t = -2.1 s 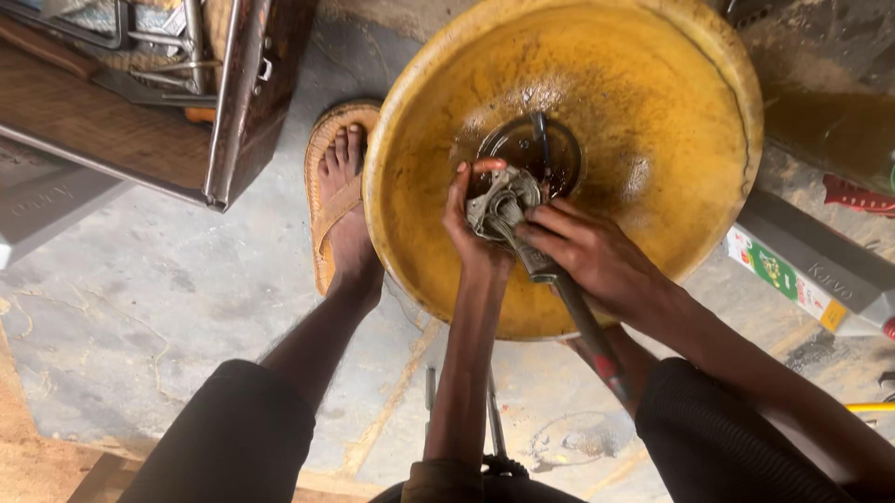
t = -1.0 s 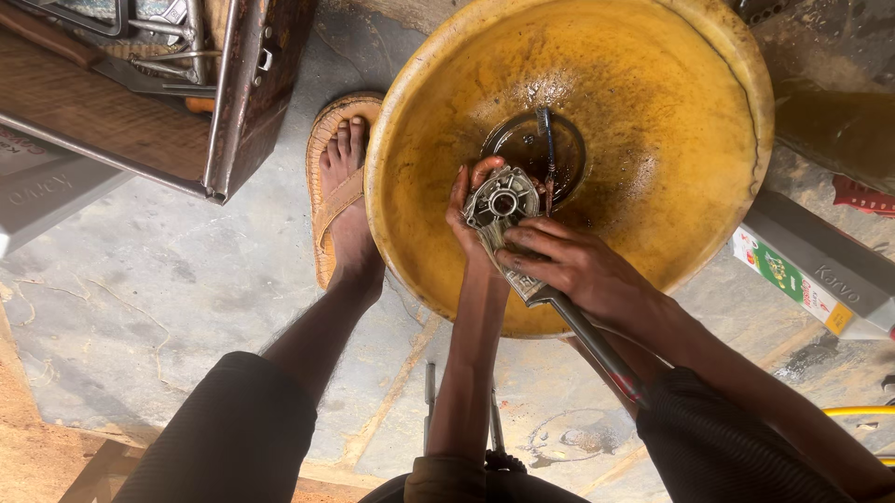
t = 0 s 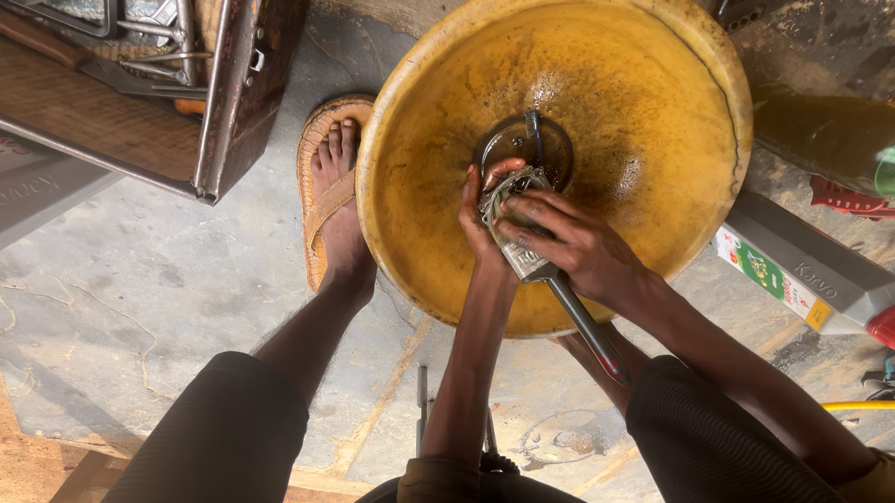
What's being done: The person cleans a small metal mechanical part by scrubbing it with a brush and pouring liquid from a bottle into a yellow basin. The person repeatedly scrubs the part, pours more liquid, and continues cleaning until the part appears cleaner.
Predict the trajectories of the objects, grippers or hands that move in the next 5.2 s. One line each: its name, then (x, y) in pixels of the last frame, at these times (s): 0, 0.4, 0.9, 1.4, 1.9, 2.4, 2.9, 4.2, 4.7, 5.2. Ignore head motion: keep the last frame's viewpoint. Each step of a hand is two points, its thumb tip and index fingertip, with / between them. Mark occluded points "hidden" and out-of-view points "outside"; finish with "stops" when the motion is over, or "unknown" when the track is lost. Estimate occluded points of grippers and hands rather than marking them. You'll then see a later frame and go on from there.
small metal engine housing: (512, 196) (505, 194) (501, 199) (499, 192) (503, 178) (509, 189) (510, 184) (519, 157) (515, 173) (528, 173)
black-handled paintbrush: (550, 277) (537, 275) (552, 248) (545, 245) (549, 233) (556, 261) (551, 243) (530, 283) stops
green plastic bottle: (834, 142) (834, 142) (834, 142) (834, 142) (834, 142) (834, 142) (834, 142) (834, 142) (862, 139) (773, 213)
left hand: (467, 173)/(512, 167) (457, 179)/(503, 174) (450, 169)/(495, 160) (460, 161)/(495, 154) (461, 159)/(498, 150) (458, 166)/(500, 160) (465, 163)/(503, 154) (509, 163)/(495, 103) (480, 168)/(511, 121) (501, 155)/(529, 124)
right hand: (530, 253)/(500, 230) (516, 254)/(496, 224) (544, 231)/(527, 193) (525, 237)/(511, 208) (530, 218)/(517, 189) (536, 253)/(523, 216) (536, 228)/(519, 198) (731, 221)/(802, 203) (795, 136)/(862, 113) (748, 267)/(839, 186)

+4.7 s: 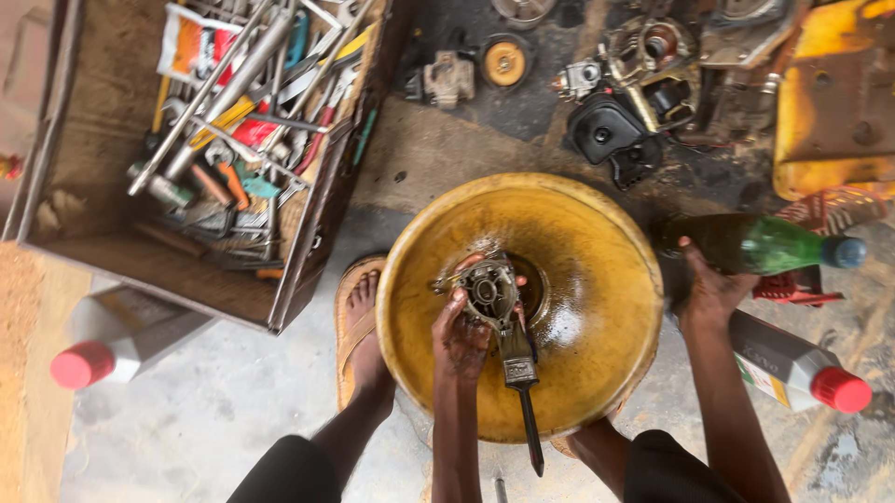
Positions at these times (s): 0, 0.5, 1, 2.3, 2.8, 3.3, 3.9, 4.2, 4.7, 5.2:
small metal engine housing: (487, 291) (496, 290) (531, 296) (531, 297) (521, 279) (522, 278) (534, 284) (530, 278) (519, 289) (525, 284)
green plastic bottle: (755, 245) (690, 307) (796, 391) (759, 376) (753, 371) (769, 366) (776, 374) (780, 366) (788, 387) (778, 391)
left hand: (460, 289)/(480, 257) (473, 279)/(492, 257) (504, 289)/(505, 261) (518, 278)/(535, 258) (493, 261)/(520, 253) (499, 270)/(500, 249) (509, 269)/(522, 255) (503, 274)/(491, 247) (534, 294)/(516, 249) (532, 289)/(517, 253)
right hand: (704, 248)/(749, 227) (694, 349)/(721, 276) (782, 384)/(715, 311) (749, 363)/(674, 304) (717, 368)/(659, 311) (724, 355)/(673, 302) (728, 348)/(665, 295) (732, 360)/(676, 300) (746, 368)/(689, 315) (725, 369)/(675, 315)

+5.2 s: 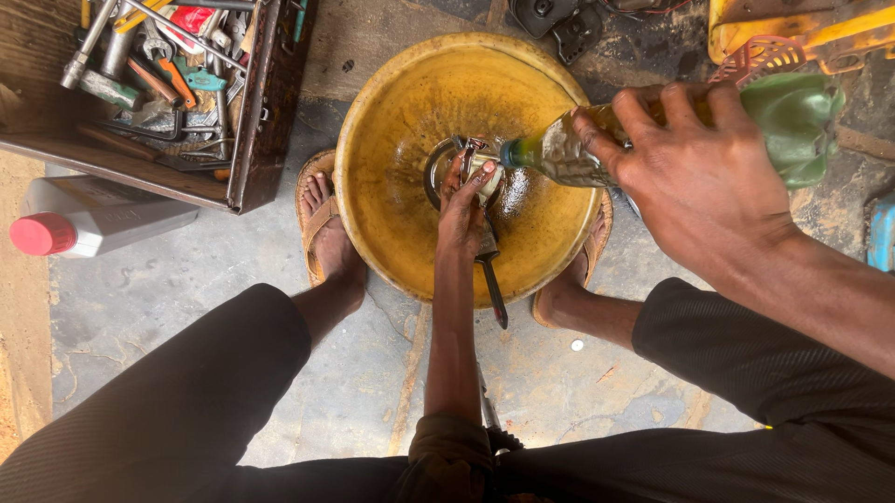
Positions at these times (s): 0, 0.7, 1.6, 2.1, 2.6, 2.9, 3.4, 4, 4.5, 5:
small metal engine housing: (482, 173) (489, 169) (493, 170) (498, 166) (481, 159) (481, 160) (488, 160) (472, 153) (478, 150) (484, 163)
green plastic bottle: (671, 140) (682, 127) (685, 126) (662, 139) (658, 158) (670, 143) (689, 123) (653, 134) (686, 134) (695, 131)
left hand: (487, 173)/(473, 148) (453, 148)/(492, 147) (457, 150)/(496, 153) (470, 156)/(483, 153) (452, 164)/(462, 148) (449, 162)/(467, 142) (454, 155)/(464, 149) (456, 153)/(461, 146) (503, 178)/(473, 124) (505, 186)/(483, 134)
right hand: (640, 157)/(592, 118) (650, 144)/(602, 103) (650, 139)/(597, 106) (635, 150)/(582, 108) (631, 169)/(575, 125) (638, 157)/(590, 110) (658, 135)/(604, 92) (663, 187)/(640, 94) (688, 199)/(670, 102) (690, 169)/(631, 104)

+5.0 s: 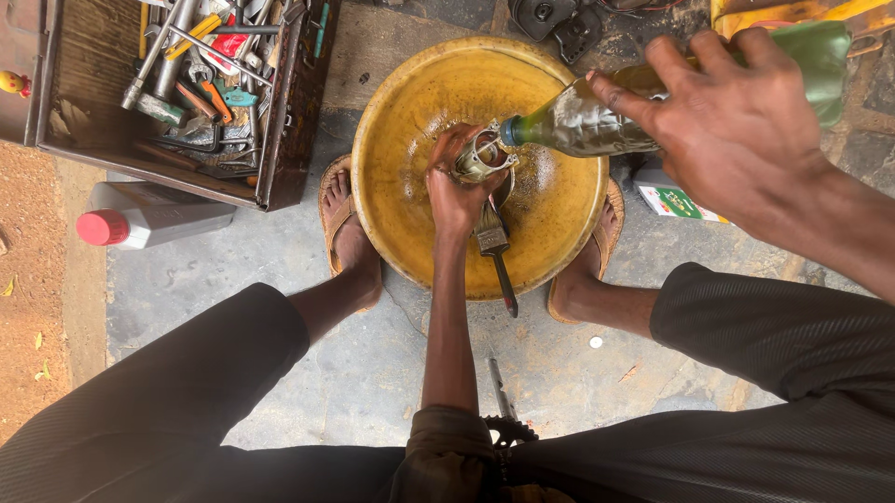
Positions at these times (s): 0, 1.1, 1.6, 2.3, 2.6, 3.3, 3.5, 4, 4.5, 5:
small metal engine housing: (484, 155) (490, 173) (483, 164) (488, 172) (488, 174) (486, 166) (490, 167) stops
green plastic bottle: (671, 101) (644, 123) (651, 123) (656, 112) (660, 104) (663, 107) (671, 100) (652, 116) (655, 102) (749, 40)
left hand: (506, 177)/(481, 128) (524, 189)/(500, 145) (509, 179)/(483, 143) (467, 169)/(483, 140) (463, 168)/(491, 147) (456, 160)/(482, 154) (457, 160)/(486, 153) (457, 162)/(483, 150) (465, 164)/(482, 151) (517, 201)/(501, 129)
right hand: (673, 139)/(607, 81) (641, 139)/(569, 111) (633, 138)/(567, 112) (645, 130)/(572, 101) (649, 124)/(575, 91) (648, 129)/(587, 101) (645, 125)/(591, 89) (635, 136)/(571, 103) (672, 149)/(616, 70) (687, 91)/(764, 34)

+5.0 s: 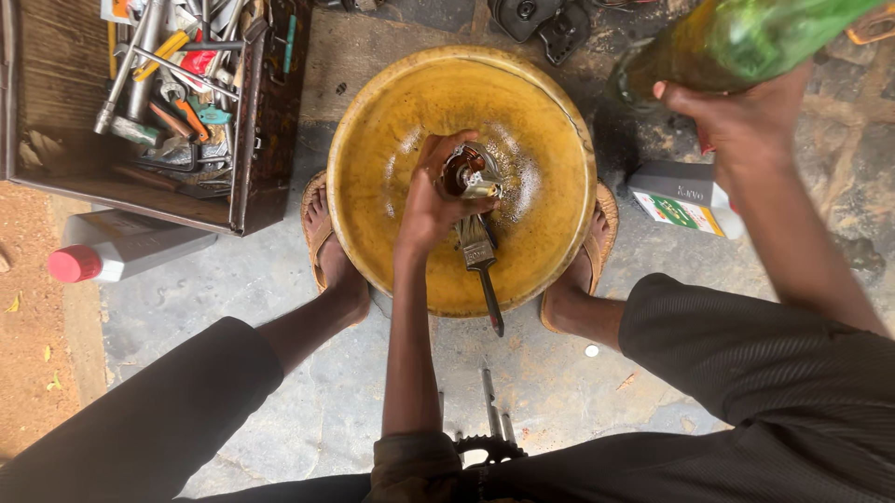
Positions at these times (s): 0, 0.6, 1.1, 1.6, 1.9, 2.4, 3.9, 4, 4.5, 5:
small metal engine housing: (471, 173) (472, 170) (484, 171) (485, 173) (462, 185) (476, 180) (381, 168) (378, 174) (368, 189) (348, 185)
green plastic bottle: (734, 42) (651, 92) (642, 110) (661, 108) stops
left hand: (496, 211)/(478, 137) (482, 202)/(471, 136) (460, 197)/(484, 118) (463, 165)/(523, 106) (447, 200)/(473, 150) (439, 177)/(510, 105) (404, 213)/(391, 138) (400, 217)/(389, 142) (391, 232)/(379, 159) (379, 230)/(349, 154)
right hand: (669, 97)/(752, 34) (610, 119)/(669, 76) (610, 134)/(666, 86) (666, 146)/(761, 82) outside (662, 241)/(630, 159) (475, 177)/(471, 162) (474, 180)/(470, 169) (446, 152)/(440, 149) (421, 39)/(412, 25)

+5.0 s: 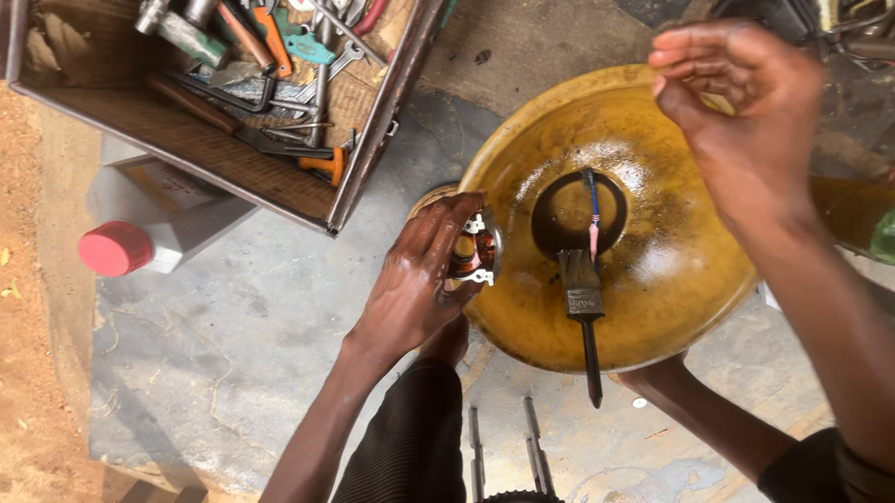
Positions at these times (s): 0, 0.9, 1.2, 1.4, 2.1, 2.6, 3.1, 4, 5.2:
small metal engine housing: (473, 249) (588, 271) (401, 326) (285, 351) (174, 315) (183, 294) stops
yellow basin: (615, 219) (615, 219) (615, 219) (615, 219) (615, 219) (615, 219) (625, 267) (612, 265) (579, 270)
left hand: (478, 292)/(477, 199) (577, 311)/(587, 238) (432, 338)/(382, 301) (314, 350)/(259, 338) (209, 310)/(138, 308) (275, 310)/(235, 302) (535, 216)/(527, 190) (563, 150)/(536, 134) unknown
right hand: (651, 90)/(652, 70) (760, 306)/(743, 274) (690, 273)/(670, 242) (654, 255)/(637, 223) (736, 305)/(715, 262) (815, 331)/(808, 275) (695, 276)/(705, 230) (693, 248)/(738, 193) (628, 303)/(622, 274)

